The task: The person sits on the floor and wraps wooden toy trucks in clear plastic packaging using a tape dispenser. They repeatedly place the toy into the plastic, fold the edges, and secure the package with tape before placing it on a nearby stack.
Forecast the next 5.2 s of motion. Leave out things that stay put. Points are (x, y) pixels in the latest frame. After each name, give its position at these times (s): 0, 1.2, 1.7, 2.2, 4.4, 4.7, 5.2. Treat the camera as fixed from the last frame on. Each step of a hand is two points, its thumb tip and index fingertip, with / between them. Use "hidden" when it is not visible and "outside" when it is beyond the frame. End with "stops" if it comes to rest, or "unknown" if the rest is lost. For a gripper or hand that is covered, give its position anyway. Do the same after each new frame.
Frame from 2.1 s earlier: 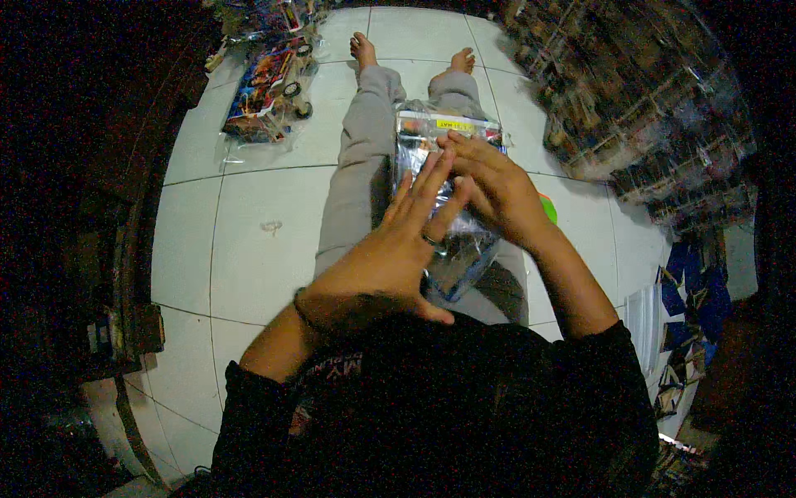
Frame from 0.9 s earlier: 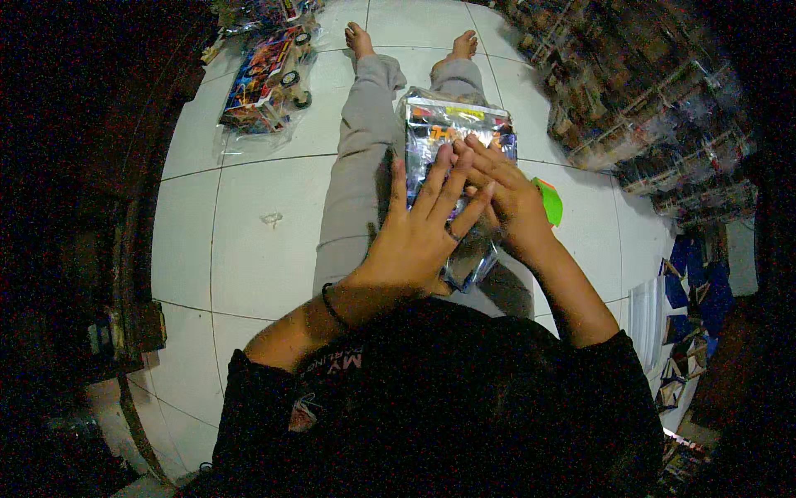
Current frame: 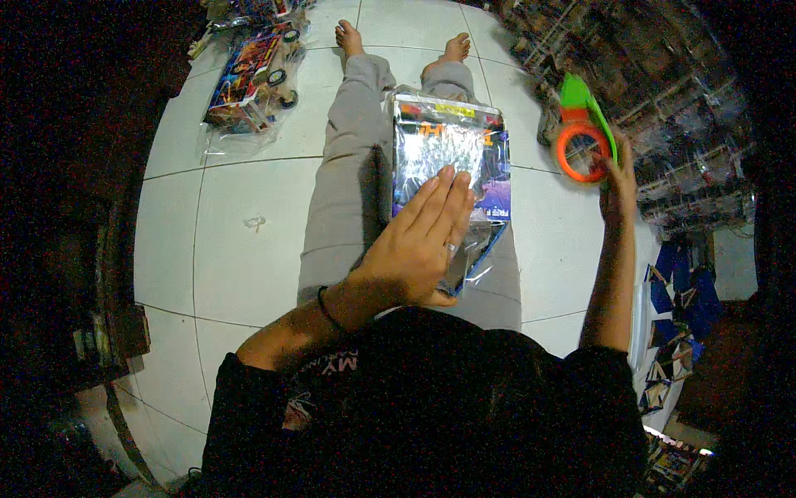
toy boat in clear plastic wrap: (451, 184) (445, 184) (436, 198) (424, 110) (449, 187) (450, 181) (454, 188)
green and orange tape dispenser: (582, 134) (564, 198) (516, 209) (524, 220) (524, 220) (511, 207) (475, 118)
left hand: (458, 292)/(468, 190) (444, 288)/(453, 193) (479, 229)/(489, 200) (443, 61)/(409, 69) (440, 281)/(470, 174) (463, 276)/(464, 184) (461, 272)/(463, 190)
right hand: (602, 151)/(606, 129) (590, 224)/(566, 195) (510, 218)/(513, 193) (499, 95)/(478, 82) (525, 191)/(539, 151) (504, 211)/(518, 198) (540, 134)/(517, 73)

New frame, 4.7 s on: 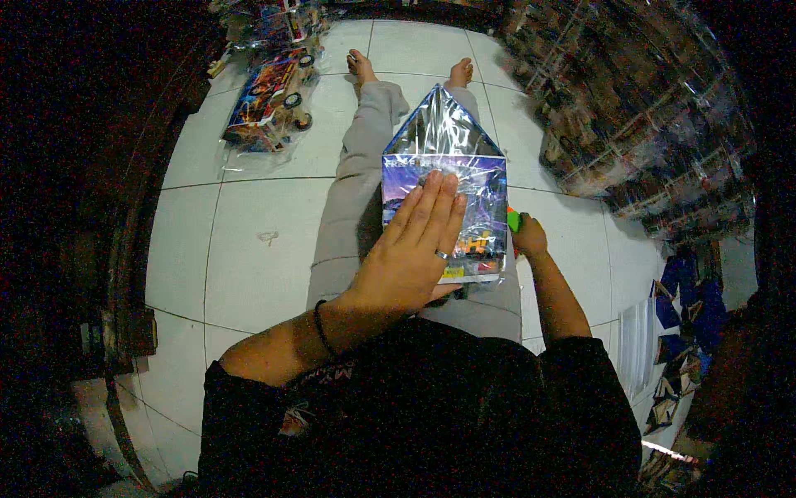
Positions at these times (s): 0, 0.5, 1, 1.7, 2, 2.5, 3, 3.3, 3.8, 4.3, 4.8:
toy boat in clear plastic wrap: (444, 194) (449, 201) (459, 202) (450, 205) (431, 204) (448, 190) (453, 190) (367, 158) (393, 171) (391, 164) (362, 187)
green and orange tape dispenser: (514, 225) (445, 132) (343, 181) (551, 213) (520, 217) (559, 251) stops
left hand: (457, 283)/(456, 197) (456, 280)/(456, 202) (451, 242)/(460, 192) (433, 291)/(447, 221) (442, 297)/(455, 223) (504, 241)/(504, 203) (442, 190)/(401, 123) (446, 229)/(463, 188) (432, 269)/(446, 223) (367, 153)/(353, 147) (320, 179)/(313, 182)
right hand: (506, 229)/(520, 217) (516, 146)/(494, 94) (406, 161)/(364, 144) (577, 242)/(554, 217) (530, 237)/(523, 220) (523, 156)/(499, 140) (502, 135)/(459, 138) (411, 87)/(394, 114) (414, 62)/(389, 64) (407, 122)/(397, 96) (402, 165)/(396, 141)

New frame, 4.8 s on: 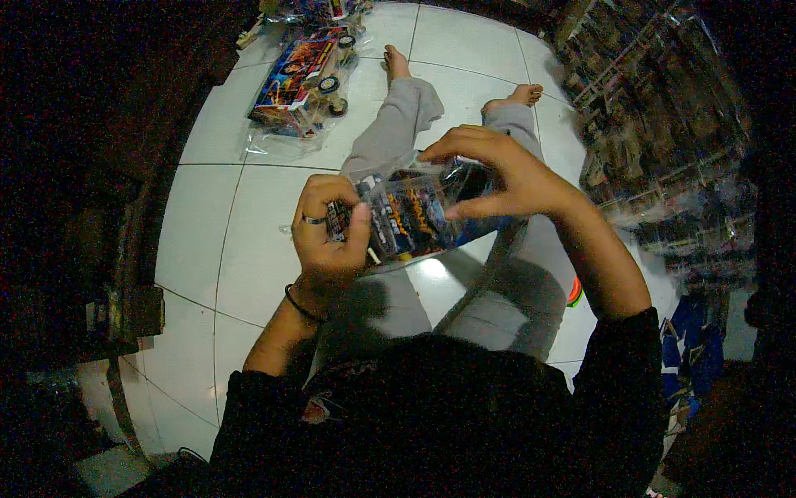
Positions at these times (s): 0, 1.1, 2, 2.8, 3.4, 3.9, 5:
toy boat in clear plastic wrap: (408, 212) (408, 219) (404, 229) (406, 225) (405, 227) (414, 217) (417, 220)
left hand: (366, 198)/(359, 201) (385, 148)/(387, 158) (408, 167)/(401, 163) (395, 184)/(389, 172) (401, 173)/(397, 168) (400, 183)/(396, 175) (416, 171)/(411, 171)
right hand: (450, 192)/(446, 166) (427, 161)/(405, 131) (436, 177)/(430, 160) (449, 170)/(449, 153) (426, 178)/(422, 161) (457, 167)/(449, 149) (446, 186)/(434, 168)

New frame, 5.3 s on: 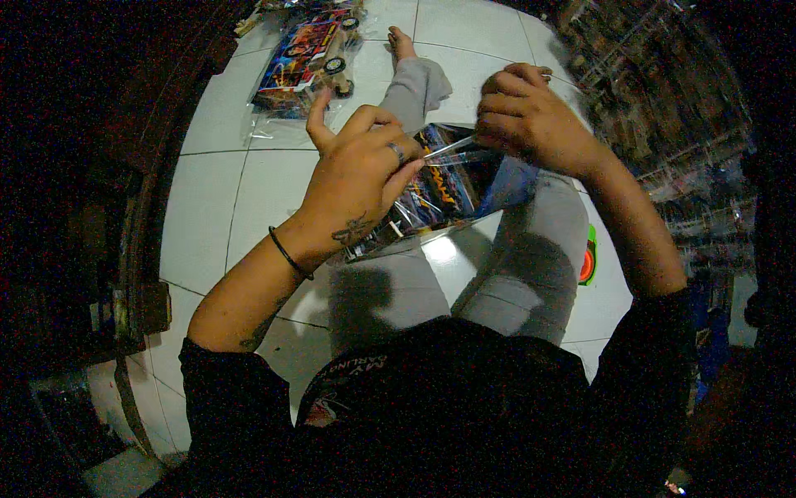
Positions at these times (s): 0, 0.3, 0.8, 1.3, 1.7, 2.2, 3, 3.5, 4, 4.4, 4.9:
toy boat in clear plastic wrap: (440, 189) (432, 197) (435, 199) (437, 199) (444, 193) (419, 193) (421, 196) (427, 189) (450, 200) stops
green and orange tape dispenser: (588, 258) (588, 258) (588, 258) (588, 258) (588, 258) (588, 258) (588, 258) (588, 258) (578, 250) (626, 175) (405, 191)
left hand: (415, 165)/(411, 158) (397, 177)/(391, 167) (427, 169)/(422, 160) (426, 175)/(423, 164) (423, 183)/(423, 174) (385, 195)/(384, 188) (382, 230)/(379, 210) (401, 257)/(403, 198) (431, 264)/(434, 217) (441, 265)/(446, 222) (430, 264)/(441, 229)
right hand: (490, 145)/(480, 128) (469, 168)/(451, 141) (456, 175)/(449, 156) (458, 178)/(451, 161) (500, 167)/(491, 146) (435, 205)/(412, 177) (414, 243)/(397, 209) (413, 240)/(401, 200) (575, 252)/(585, 252) (632, 205)/(638, 188) (414, 134)/(401, 125)

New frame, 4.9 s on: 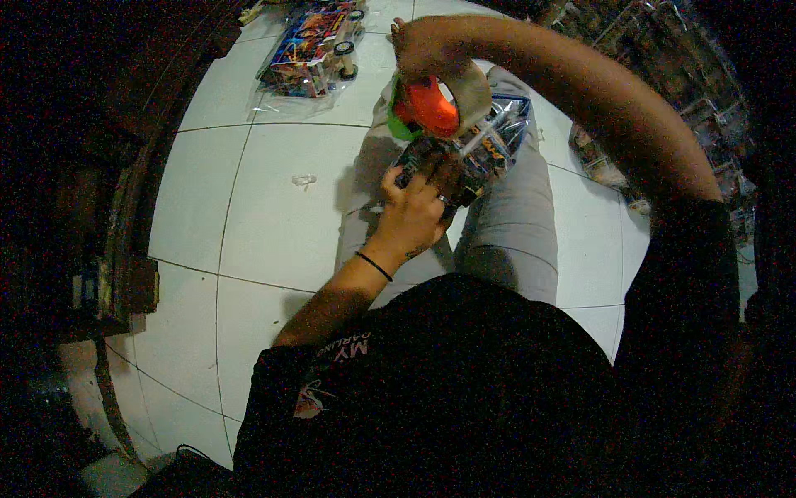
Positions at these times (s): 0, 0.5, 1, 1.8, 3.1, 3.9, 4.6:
toy boat in clear plastic wrap: (463, 149) (468, 159) (468, 124) (446, 124) (461, 145) (453, 160) (449, 149)
green and orange tape dispenser: (433, 105) (438, 124) (554, 94) (546, 109) (558, 88) (434, 103) (485, 163)
left hand: (442, 217)/(452, 178) (451, 223)/(460, 182) (434, 180)/(416, 131) (428, 210)/(422, 166) (446, 219)/(446, 161) (450, 222)/(444, 183) (447, 226)/(439, 188)
right hand: (428, 87)/(415, 82) (445, 100)/(440, 70) (604, 96)/(586, 71) (553, 119)/(545, 113) (585, 106)/(569, 92) (453, 88)/(432, 70) (529, 191)/(504, 143)

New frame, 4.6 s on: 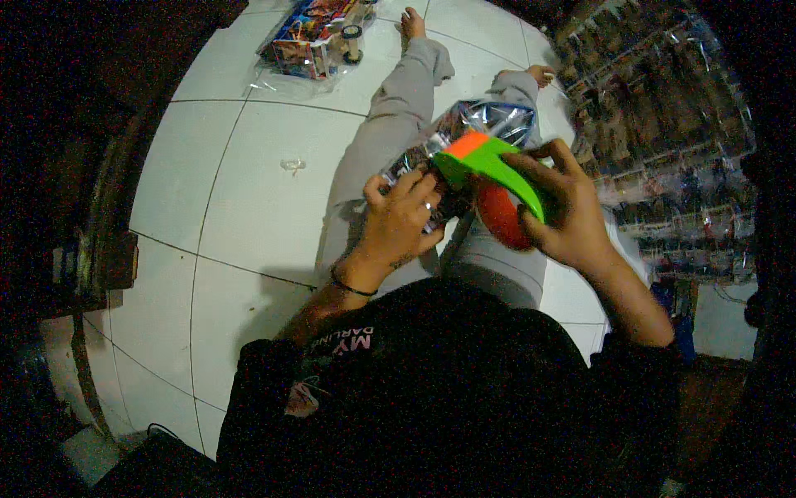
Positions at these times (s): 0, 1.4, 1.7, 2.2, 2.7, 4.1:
toy boat in clear plastic wrap: (450, 156) (473, 172) (474, 171) (459, 166) (454, 167) (461, 154)
green and orange tape dispenser: (495, 187) (548, 233) (547, 227) (552, 224) (562, 219) (562, 219)
left hand: (437, 235)/(435, 195) (431, 226)/(444, 200) (434, 165)/(432, 147) (427, 140)/(418, 142) (419, 138)/(406, 140) (430, 226)/(396, 176)
right hand: (531, 218)/(514, 166) (542, 241)/(542, 241) (538, 235)/(540, 235) (541, 131)/(556, 103) (530, 108)/(517, 101) (480, 85)/(481, 84)

